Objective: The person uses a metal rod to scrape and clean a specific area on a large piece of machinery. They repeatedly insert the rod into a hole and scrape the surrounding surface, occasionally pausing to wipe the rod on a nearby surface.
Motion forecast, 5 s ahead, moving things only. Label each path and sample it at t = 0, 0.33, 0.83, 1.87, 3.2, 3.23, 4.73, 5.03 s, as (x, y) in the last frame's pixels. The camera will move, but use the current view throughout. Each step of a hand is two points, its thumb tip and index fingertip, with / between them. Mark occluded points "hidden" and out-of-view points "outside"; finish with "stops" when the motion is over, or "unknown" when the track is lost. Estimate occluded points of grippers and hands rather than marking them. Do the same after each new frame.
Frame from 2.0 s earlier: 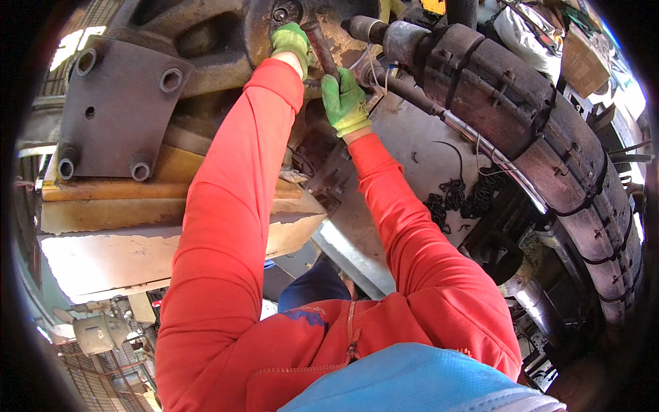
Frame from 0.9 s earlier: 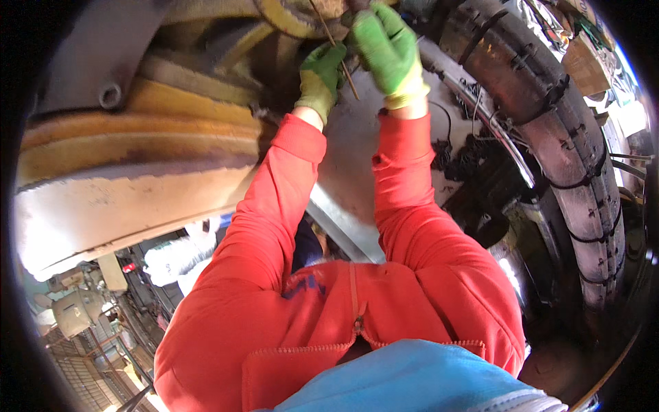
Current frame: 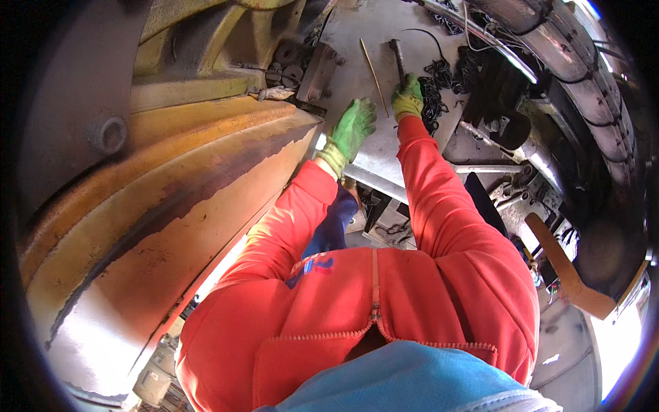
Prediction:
thick steel bar: (399, 62) (365, 70) (365, 70) hidden hidden hidden (362, 72) (371, 60)
thin brass rod: (374, 77) (374, 77) (374, 77) (374, 77) (374, 77) (374, 77) (374, 77) (354, 89)
green work glove: hidden hidden hidden outside (255, 260) (260, 254) hidden (277, 192)
left hand: (353, 102)/(367, 100) (336, 99)/(363, 101) (366, 231)/(418, 221) outside (250, 246)/(255, 243) (255, 243)/(259, 240) (362, 104)/(354, 101) (361, 101)/(355, 103)
right hand: (398, 83)/(404, 77) (381, 83)/(369, 88) (471, 98)/(469, 106) outside (268, 291)/(270, 255) (284, 285)/(289, 249) (367, 86)/(370, 82) (366, 79)/(368, 82)

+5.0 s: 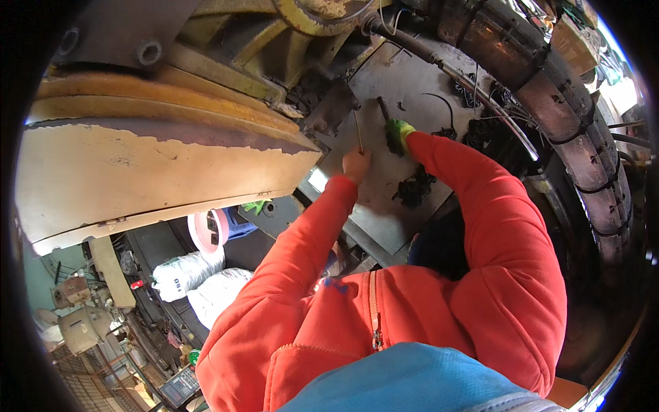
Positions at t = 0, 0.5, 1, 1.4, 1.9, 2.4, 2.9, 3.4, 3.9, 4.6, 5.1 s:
thick steel bar: (386, 114) (388, 116) (389, 114) (378, 94) (368, 75) (355, 50) (352, 46) (326, 2) outside outside outside
thin brass rod: (358, 132) (334, 57) outside outside hidden hidden hidden hidden hidden hidden hidden
left hand: (367, 152)/(361, 153) (337, 87)/(349, 77) outside outside outside outside outside outside outside outside outside
right hand: (379, 134)/(380, 138) (390, 124)/(385, 131) (388, 121)/(385, 127) (377, 109)/(375, 111) (369, 94)/(366, 91) (363, 76)/(356, 76) (361, 69)/(357, 65) (335, 28)/(338, 19) (334, 25)/(336, 21) (339, 22)/(342, 18) (340, 19)/(342, 17)

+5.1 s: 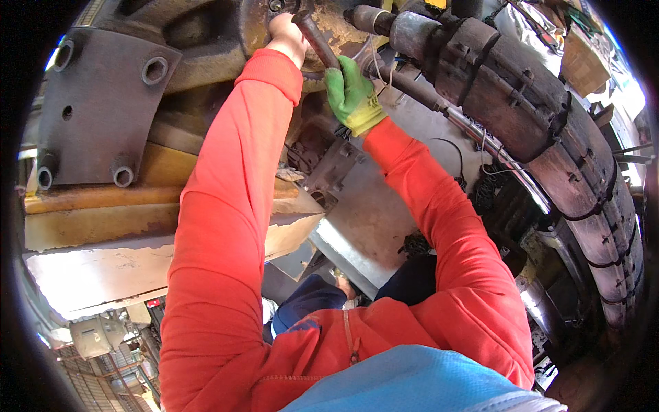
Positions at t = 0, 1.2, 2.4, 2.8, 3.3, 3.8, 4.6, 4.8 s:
left hand: (295, 13)/(299, 11) (289, 8)/(298, 10) (285, 6)/(298, 9) (277, 9)/(293, 9) (282, 9)/(296, 9) (292, 17)/(299, 16) (292, 15)/(297, 16) (299, 13)/(299, 15)

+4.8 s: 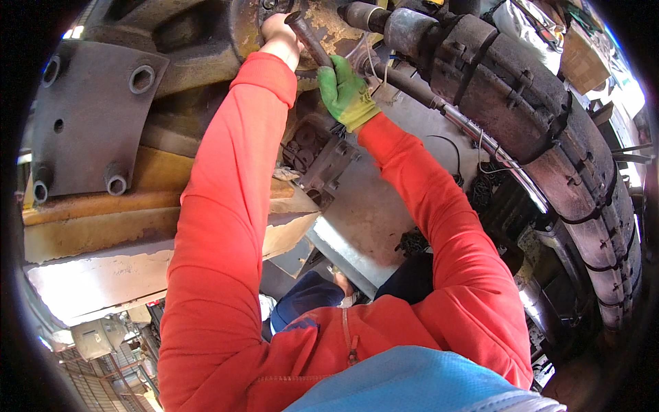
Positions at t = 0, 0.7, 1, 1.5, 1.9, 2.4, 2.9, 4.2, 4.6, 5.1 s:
thick steel bar: (310, 42) (302, 52) (310, 44) (300, 45) (307, 45) (303, 40) (307, 28) (327, 71) (353, 81) (373, 136)
thin brass rod: hidden hidden hidden hidden hidden hidden hidden hidden (345, 183) (370, 211)
left hand: (292, 10)/(292, 13) (284, 17)/(291, 15) (282, 10)/(290, 10) (288, 15)/(288, 9) (286, 11)/(288, 10) (285, 12)/(286, 11) (275, 8)/(284, 7) (302, 31)/(311, 30) (342, 201)/(348, 200) (373, 213)/(373, 207)
right hand: (322, 73)/(327, 63) (318, 81)/(322, 71) (321, 72)/(326, 65) (316, 75)/(322, 65) (316, 70)/(322, 62) (314, 70)/(321, 63) (318, 61)/(324, 53) (332, 109)/(332, 97) (367, 122)/(359, 131) (374, 147)/(375, 147)

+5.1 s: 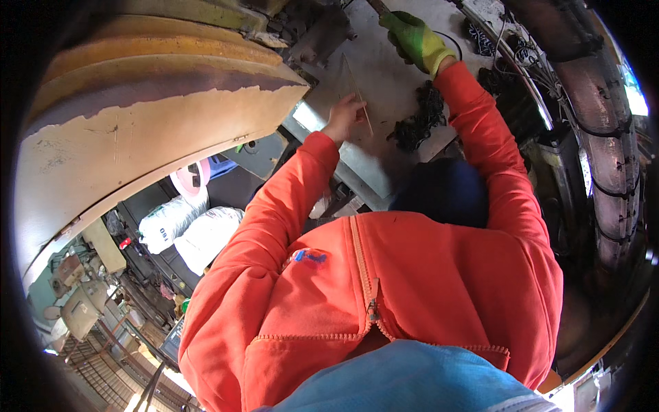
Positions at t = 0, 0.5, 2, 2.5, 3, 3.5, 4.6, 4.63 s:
thick steel bar: (381, 10) (389, 47) (335, 117) (318, 124) (315, 126) (312, 124) (317, 135) (325, 138)
thin brass rod: (359, 98) (360, 91) (321, 147) (315, 152) (316, 155) (311, 152) (315, 156) (316, 157)
left hand: (363, 100)/(362, 94) (366, 106)/(368, 96) (320, 171)/(318, 170) (317, 179)/(320, 178) stops
right hand: (382, 19)/(380, 24) (388, 61)/(394, 62) (349, 119)/(353, 113) (334, 124)/(340, 120) (330, 122)/(336, 117) (323, 126)/(330, 123) (325, 135)/(323, 134) (328, 137)/(323, 138)

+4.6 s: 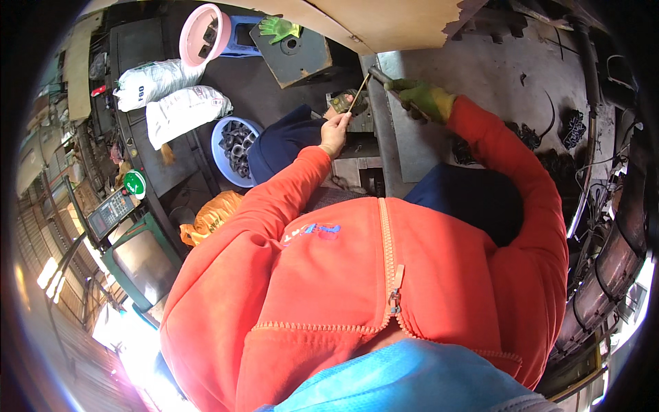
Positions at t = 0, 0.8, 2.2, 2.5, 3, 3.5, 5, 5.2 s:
thick steel bar: (393, 90) (390, 70) (385, 61) (386, 65) (389, 70) (389, 65) (386, 70) (393, 72)
right hand: (399, 91)/(390, 87) (385, 77)/(387, 71) (375, 73)/(376, 70) (377, 78)/(376, 71) (378, 77)/(379, 70) (379, 76)/(378, 68) (380, 78)/(376, 71) (382, 79)/(379, 73)

